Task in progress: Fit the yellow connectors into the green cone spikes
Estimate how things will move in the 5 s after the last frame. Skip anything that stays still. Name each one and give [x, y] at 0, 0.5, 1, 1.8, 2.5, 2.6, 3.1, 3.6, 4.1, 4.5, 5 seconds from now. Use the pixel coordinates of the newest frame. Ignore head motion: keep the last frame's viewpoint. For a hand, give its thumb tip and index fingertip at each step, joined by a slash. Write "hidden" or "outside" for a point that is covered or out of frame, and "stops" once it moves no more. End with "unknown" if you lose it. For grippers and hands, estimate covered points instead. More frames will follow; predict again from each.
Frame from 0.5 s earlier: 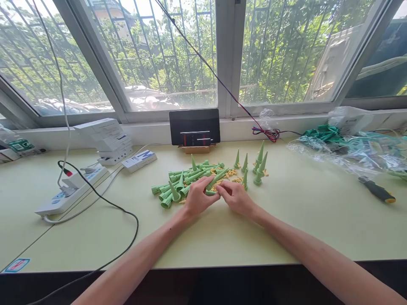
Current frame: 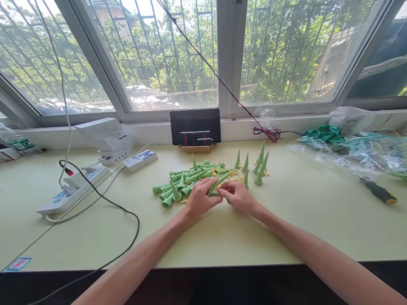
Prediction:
left hand: [217, 195]/[221, 182] [218, 193]/[222, 182] [220, 187]/[221, 174] [220, 185]/[221, 172] [219, 182]/[216, 174] [219, 182]/[217, 174] [221, 184]/[219, 175] [221, 186]/[220, 175] stops
right hand: [217, 190]/[222, 198] [218, 188]/[227, 199] [217, 188]/[217, 193] [223, 181]/[224, 189] [224, 184]/[219, 181] [224, 184]/[219, 182] [224, 185]/[221, 188] [225, 186]/[222, 190] [224, 184]/[224, 191] [221, 183]/[226, 192] [222, 181]/[227, 191]

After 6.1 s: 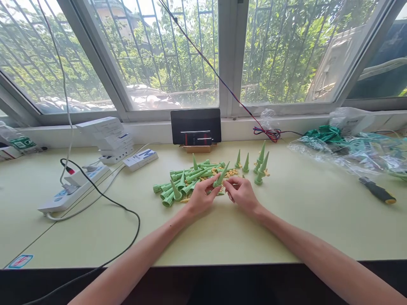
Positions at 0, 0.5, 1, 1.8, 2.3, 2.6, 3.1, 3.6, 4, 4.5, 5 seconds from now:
left hand: [222, 187]/[222, 173] [222, 186]/[222, 171] [222, 186]/[221, 171] [222, 188]/[222, 174] [223, 188]/[223, 175] [222, 189]/[223, 175] [222, 189]/[223, 176] [222, 188]/[223, 175] [224, 186]/[227, 181] [222, 183]/[226, 186] [220, 179]/[222, 182]
right hand: [223, 181]/[227, 191] [224, 180]/[225, 188] [224, 181]/[226, 189] [225, 182]/[226, 190] [224, 182]/[227, 191] [225, 182]/[227, 192] [225, 182]/[227, 192] [224, 182]/[227, 192] [223, 183]/[225, 188] [220, 186]/[220, 187] [220, 185]/[220, 183]

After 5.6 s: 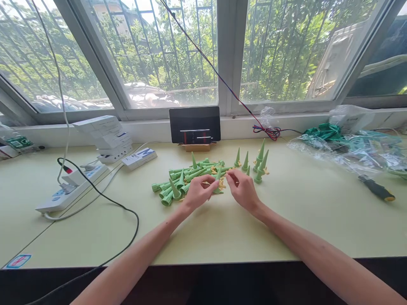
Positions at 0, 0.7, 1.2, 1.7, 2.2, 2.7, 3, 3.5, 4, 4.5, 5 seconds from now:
green cone spike: [219, 175] [221, 195] stops
small yellow connector: [221, 183] [227, 199] stops
left hand: [221, 182]/[218, 187] [221, 183]/[220, 188] [215, 186]/[215, 188] [215, 189]/[216, 190] [215, 189]/[216, 190] [215, 189]/[215, 190] [215, 189]/[214, 191] [215, 189]/[214, 190] [216, 189]/[214, 190] [215, 189]/[215, 191] [216, 183]/[216, 185]

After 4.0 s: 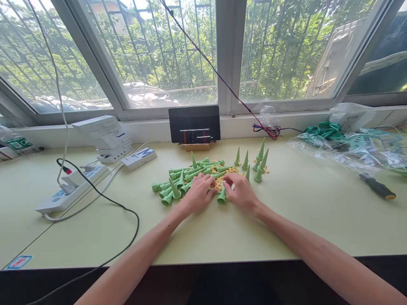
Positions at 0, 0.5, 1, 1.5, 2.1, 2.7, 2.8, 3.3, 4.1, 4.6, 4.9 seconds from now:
small yellow connector: hidden hidden [215, 183] [215, 181] [220, 178] [224, 176] [225, 176] hidden hidden hidden hidden
left hand: [216, 189]/[214, 189] [216, 188]/[215, 190] [216, 182]/[216, 184] [218, 183]/[219, 184] [219, 182]/[219, 181] [214, 181]/[219, 180] [214, 181]/[220, 180] [219, 183]/[219, 186] [221, 186]/[220, 192] [223, 189]/[219, 199] [223, 190]/[222, 199]
right hand: [225, 182]/[223, 184] [225, 182]/[223, 184] [224, 180]/[222, 183] [219, 184]/[215, 183] [223, 179]/[220, 183] [226, 175]/[226, 183] [226, 175]/[227, 185] stops

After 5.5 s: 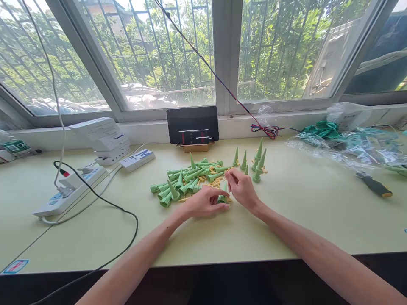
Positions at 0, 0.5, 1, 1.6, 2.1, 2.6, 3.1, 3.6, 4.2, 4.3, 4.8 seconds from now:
green cone spike: [223, 194] [222, 192] [220, 182] [220, 175] [215, 176] stops
small yellow connector: [230, 201] [228, 195] [226, 184] [224, 175] [221, 176] [219, 177] [219, 177] [218, 177] hidden hidden hidden
left hand: [229, 208]/[230, 200] [226, 199]/[229, 198] [223, 187]/[225, 184] [216, 178]/[221, 172] [219, 181]/[220, 170] [220, 183]/[221, 171] [219, 183]/[220, 170] [219, 184]/[221, 171] [220, 185]/[223, 173] stops
right hand: [226, 172]/[228, 183] [225, 174]/[225, 182] [230, 170]/[226, 175] [230, 171]/[227, 176] [227, 173]/[224, 176] [225, 175]/[223, 177] [223, 176]/[222, 176] [222, 177]/[221, 178] [222, 176]/[224, 183] [223, 175]/[224, 184] [224, 174]/[226, 188]

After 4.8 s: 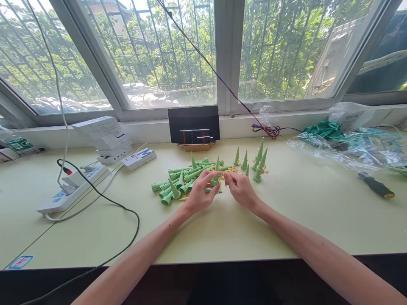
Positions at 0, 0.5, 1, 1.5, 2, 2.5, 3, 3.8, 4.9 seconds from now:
right hand: [224, 173]/[227, 187] [221, 178]/[222, 178] [223, 176]/[229, 188] [221, 179]/[222, 181] [223, 177]/[227, 188] [221, 177]/[224, 185] [221, 179]/[224, 184] [222, 177]/[227, 188] [223, 179]/[228, 188]

